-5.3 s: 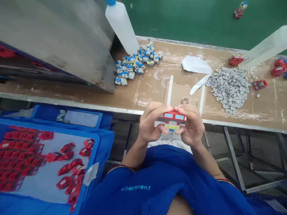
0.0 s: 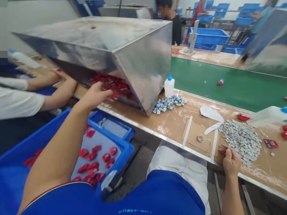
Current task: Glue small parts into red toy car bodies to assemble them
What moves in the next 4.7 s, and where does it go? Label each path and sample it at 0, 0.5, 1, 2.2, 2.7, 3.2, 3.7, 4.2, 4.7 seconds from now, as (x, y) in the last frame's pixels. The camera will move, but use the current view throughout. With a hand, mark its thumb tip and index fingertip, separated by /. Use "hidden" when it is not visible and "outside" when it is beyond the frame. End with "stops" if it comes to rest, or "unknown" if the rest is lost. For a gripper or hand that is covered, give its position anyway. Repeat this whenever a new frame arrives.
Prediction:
red toy car body: hidden (166, 134) (186, 133) (191, 138) stops
left hand: (124, 85)/(117, 88) (171, 138)/(167, 133) (187, 135)/(185, 132) (194, 148)/(195, 134) stops
right hand: (227, 147)/(221, 145) (226, 151)/(220, 148) (225, 149)/(219, 147) (207, 136)/(204, 137) (209, 136)/(206, 137) (211, 136)/(209, 137) (206, 137)/(203, 137) (202, 138)/(200, 138) (202, 137)/(199, 138)

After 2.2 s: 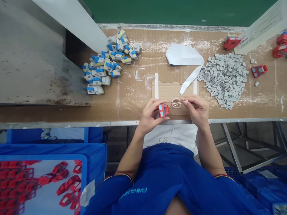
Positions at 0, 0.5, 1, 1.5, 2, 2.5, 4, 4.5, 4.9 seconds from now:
thin glue applicator stick: (180, 103) (181, 101) (182, 101) (177, 107) (175, 109) (174, 109) (181, 104) stops
small gray plastic part: hidden hidden hidden hidden hidden hidden (205, 85) (206, 94) (202, 106)
right hand: (183, 101)/(179, 102) (185, 99)/(183, 99) (188, 98)/(186, 98) (180, 106)/(176, 106) (176, 108)/(172, 109) (175, 108)/(171, 110) (208, 87)/(202, 85) (204, 94)/(204, 91) (200, 103)/(199, 104)

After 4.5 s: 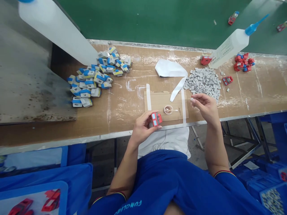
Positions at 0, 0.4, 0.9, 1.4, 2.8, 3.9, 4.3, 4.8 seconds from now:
red toy car body: (156, 119) (156, 119) (161, 121) (163, 123) (160, 122) (161, 132) (159, 130) (155, 130)
small gray plastic part: (192, 100) (190, 110) (188, 116) (169, 124) (165, 123) (167, 133) (164, 130) (160, 130)
left hand: (163, 127)/(158, 113) (162, 128)/(158, 113) (167, 129)/(163, 113) (167, 127)/(165, 114) (164, 127)/(161, 112) (160, 131)/(166, 122) (157, 130)/(164, 122) (153, 130)/(160, 121)
right hand: (191, 99)/(190, 97) (189, 108)/(188, 108) (189, 117)/(190, 113) (169, 126)/(169, 121) (164, 124)/(166, 124) (163, 137)/(168, 137) (157, 134)/(166, 134) (159, 132)/(162, 136)

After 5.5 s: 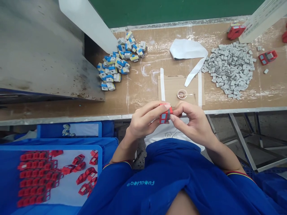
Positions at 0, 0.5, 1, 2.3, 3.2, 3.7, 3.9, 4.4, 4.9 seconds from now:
red toy car body: (165, 115) (160, 116) (159, 115) (160, 110) (165, 104) (168, 105) (165, 106) (163, 108) (163, 109)
small gray plastic part: (170, 116) (166, 116) (163, 116) (164, 110) (164, 104) (168, 100) (167, 101) hidden hidden
left hand: (165, 118)/(170, 107) (162, 120)/(166, 108) (160, 117)/(163, 107) (161, 113)/(165, 100) (166, 112)/(159, 99) (169, 116)/(166, 98) (170, 121)/(163, 98) (167, 118)/(166, 100) (165, 116)/(167, 102)
right hand: (169, 118)/(175, 124) (160, 119)/(168, 122) (163, 118)/(166, 123) (162, 112)/(165, 115) (167, 114)/(172, 97) (174, 113)/(177, 98) (170, 114)/(167, 108) (171, 111)/(167, 110) (170, 111)/(168, 116)

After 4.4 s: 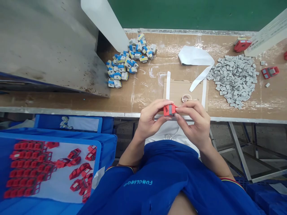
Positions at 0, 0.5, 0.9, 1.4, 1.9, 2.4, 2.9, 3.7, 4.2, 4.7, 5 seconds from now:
red toy car body: (170, 110) (169, 111) (168, 111) (167, 116) (160, 120) (156, 125) (163, 117) (175, 108) stops
left hand: (172, 120)/(173, 102) (170, 118)/(174, 105) (169, 121)/(172, 102) (168, 124)/(173, 109) (160, 128)/(164, 114) (158, 132)/(162, 118) (168, 124)/(170, 110) (177, 113)/(179, 102) (177, 112)/(178, 101) stops
right hand: (176, 114)/(173, 113) (175, 114)/(173, 119) (175, 116)/(172, 118) (172, 120)/(173, 124) (166, 123)/(166, 128) (161, 128)/(164, 134) (168, 120)/(164, 121) (192, 104)/(190, 102) (193, 97)/(191, 99) (196, 94)/(197, 97) (200, 94)/(200, 96)

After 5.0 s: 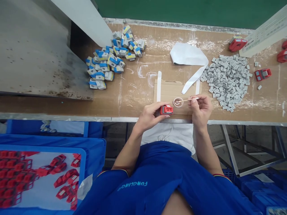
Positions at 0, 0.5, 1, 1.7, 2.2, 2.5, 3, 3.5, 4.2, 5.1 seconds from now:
red toy car body: (166, 110) (166, 109) (166, 110) (166, 111) (166, 111) (166, 111) (166, 111) (165, 110) (165, 110) (127, 115)
thin glue applicator stick: (185, 100) (177, 105) (174, 107) (174, 106) (176, 107) (175, 110) (172, 109) (173, 110) (183, 106) hidden
left hand: (170, 117)/(169, 104) (170, 116)/(169, 105) (170, 116)/(170, 106) (170, 117)/(170, 106) (170, 117)/(170, 106) (170, 117)/(170, 106) (169, 117)/(170, 106) (169, 117)/(170, 106) (167, 116)/(168, 105) (130, 120)/(131, 109)
right hand: (192, 98)/(193, 100) (182, 106)/(183, 106) (175, 108)/(175, 108) (175, 105)/(174, 105) (179, 107)/(177, 108) (178, 110)/(177, 112) (173, 111)/(171, 112) (173, 112)/(171, 112) (187, 108)/(187, 107) (123, 75)/(119, 68)

